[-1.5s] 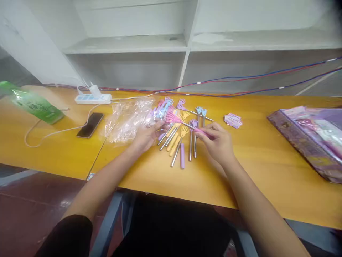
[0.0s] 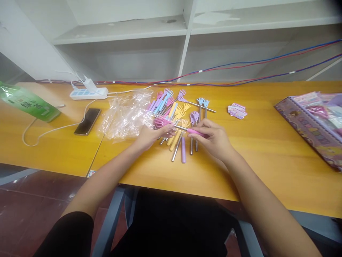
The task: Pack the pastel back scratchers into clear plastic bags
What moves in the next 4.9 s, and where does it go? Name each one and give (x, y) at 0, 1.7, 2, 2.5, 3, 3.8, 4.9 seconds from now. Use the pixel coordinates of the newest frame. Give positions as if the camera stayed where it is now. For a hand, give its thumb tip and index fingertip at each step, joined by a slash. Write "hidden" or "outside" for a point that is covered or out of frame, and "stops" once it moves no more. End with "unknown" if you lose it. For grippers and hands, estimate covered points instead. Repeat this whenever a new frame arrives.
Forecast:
pink back scratcher: (180, 128) (157, 126) (156, 126) (153, 128) (154, 124) (160, 124) (172, 116)
clear plastic bag: (151, 119) (144, 123) (146, 125) (149, 126) (149, 121) (157, 119) (167, 103)
left hand: (175, 125)/(171, 126) (175, 128)/(171, 130) (176, 129)/(174, 130) (182, 139)/(180, 140) (176, 129)/(170, 125) (182, 139)/(174, 130) (185, 146)/(179, 135)
right hand: (189, 134)/(185, 132) (188, 131)/(190, 133) (190, 131)/(190, 131) (185, 140)/(183, 130) (186, 137)/(185, 127) (182, 143)/(181, 144) (184, 139)/(186, 137)

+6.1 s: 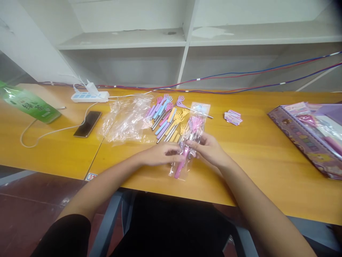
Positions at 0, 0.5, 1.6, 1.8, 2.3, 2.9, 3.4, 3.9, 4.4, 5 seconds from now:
pink back scratcher: (186, 148) (178, 168) (178, 172) (179, 170) (176, 174) (178, 178) (178, 181) (178, 185) stops
clear plastic bag: (189, 141) (179, 160) (177, 164) (179, 163) (176, 168) (177, 172) (178, 176) (178, 180) stops
small purple label card: hidden hidden hidden hidden hidden (235, 118) (228, 110) (182, 133) (179, 137) (178, 138)
left hand: (185, 158)/(182, 160) (173, 134)/(175, 127) (166, 125)/(169, 126) (171, 131)/(173, 128) (169, 130)/(171, 123) (171, 133)/(174, 125) (167, 128)/(176, 128) (167, 127)/(177, 131) stops
right hand: (185, 143)/(188, 142) (174, 171)/(176, 166) (174, 174)/(176, 168) (176, 172)/(176, 167) (231, 118)/(232, 115) (231, 122)/(239, 119) (236, 110)/(244, 109) (187, 132)/(191, 132) (184, 136)/(185, 136) (185, 136)/(186, 137)

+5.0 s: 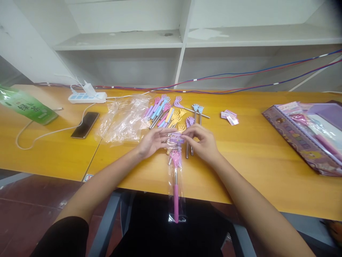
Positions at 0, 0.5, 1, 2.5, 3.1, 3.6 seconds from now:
pink back scratcher: (176, 186) (177, 189) (176, 187) (175, 181) (177, 178) (177, 182)
left hand: (163, 126)/(176, 130) (165, 128)/(177, 134) (164, 128)/(178, 133) (175, 139)/(178, 132) (172, 138)/(178, 140) (176, 143)/(167, 142)
right hand: (182, 136)/(183, 137) (181, 136)/(184, 137) (181, 140)/(180, 140) (181, 138)/(178, 139) (183, 139)/(180, 144) (177, 141)/(193, 143)

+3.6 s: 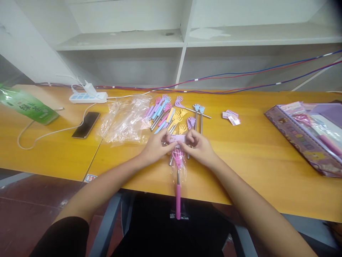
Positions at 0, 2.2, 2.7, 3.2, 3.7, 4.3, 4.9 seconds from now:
pink back scratcher: (178, 183) hidden (329, 132) stops
clear plastic bag: (178, 177) hidden (328, 131) stops
purple telescopic back scratcher: hidden (193, 135) (193, 137) (195, 136) (202, 123) (212, 117) (223, 116)
purple handle grip: hidden (180, 154) (180, 154) (176, 158) (187, 154) (183, 146) (173, 130)
purple-headed metal scratcher rod: (189, 141) (189, 141) (189, 141) (189, 141) (193, 141) (200, 141) (200, 141)
left hand: (178, 143)/(168, 143) (167, 145)/(170, 147) (167, 142)/(171, 142) (181, 169)/(176, 165) (178, 163)/(184, 159) (175, 147)/(168, 151) (168, 133)/(168, 136)
right hand: (179, 141)/(194, 143) (290, 106)/(290, 110) (188, 131)/(197, 138) (192, 135)/(198, 140) (196, 122)/(196, 128) (207, 116)/(205, 121) (217, 113)/(206, 118)

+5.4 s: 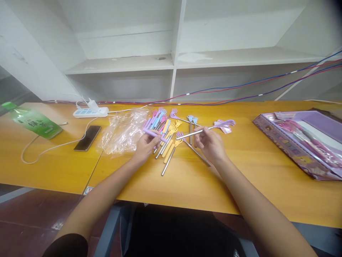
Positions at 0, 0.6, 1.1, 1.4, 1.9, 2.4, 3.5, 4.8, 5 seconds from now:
purple telescopic back scratcher: (205, 130) (205, 131) (201, 134) (194, 136) (184, 132) (180, 143) (179, 152) (190, 155) (190, 155)
purple handle grip: (155, 135) (163, 140) (162, 143) (163, 144) (157, 138) (155, 142) (164, 151) hidden hidden
left hand: (161, 136)/(160, 137) (167, 142)/(165, 140) (169, 143)/(167, 141) (169, 145)/(169, 142) (159, 138)/(161, 137) (161, 143)/(160, 141) (170, 153)/(168, 152) (124, 149)/(121, 150) (125, 149)/(121, 150)
right hand: (203, 127)/(194, 131) (203, 128)/(195, 131) (200, 131)/(191, 134) (193, 133)/(184, 136) (194, 133)/(192, 130) (189, 142)/(193, 147) (178, 151)/(181, 153) (257, 165)/(265, 168) (255, 163)/(265, 167)

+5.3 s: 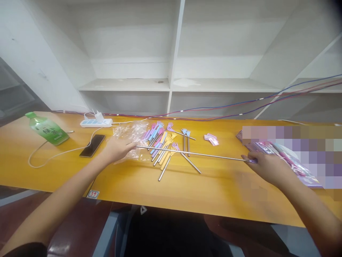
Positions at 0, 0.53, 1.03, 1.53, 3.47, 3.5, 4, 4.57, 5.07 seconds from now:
purple telescopic back scratcher: (190, 153) (174, 142) (172, 144) (188, 154) (178, 146) (178, 146) (184, 154) (184, 155) (184, 145)
left hand: (135, 147)/(135, 149) (168, 144)/(166, 144) (163, 144)/(163, 146) (125, 146)/(124, 151) unknown
right hand: (241, 158)/(249, 166) (176, 142)/(177, 142) (175, 142)/(178, 145) (251, 161)/(254, 166) (181, 146)/(184, 150) (184, 147)/(187, 151) (242, 165)/(246, 170) (239, 165)/(242, 170) (232, 150)/(235, 156)

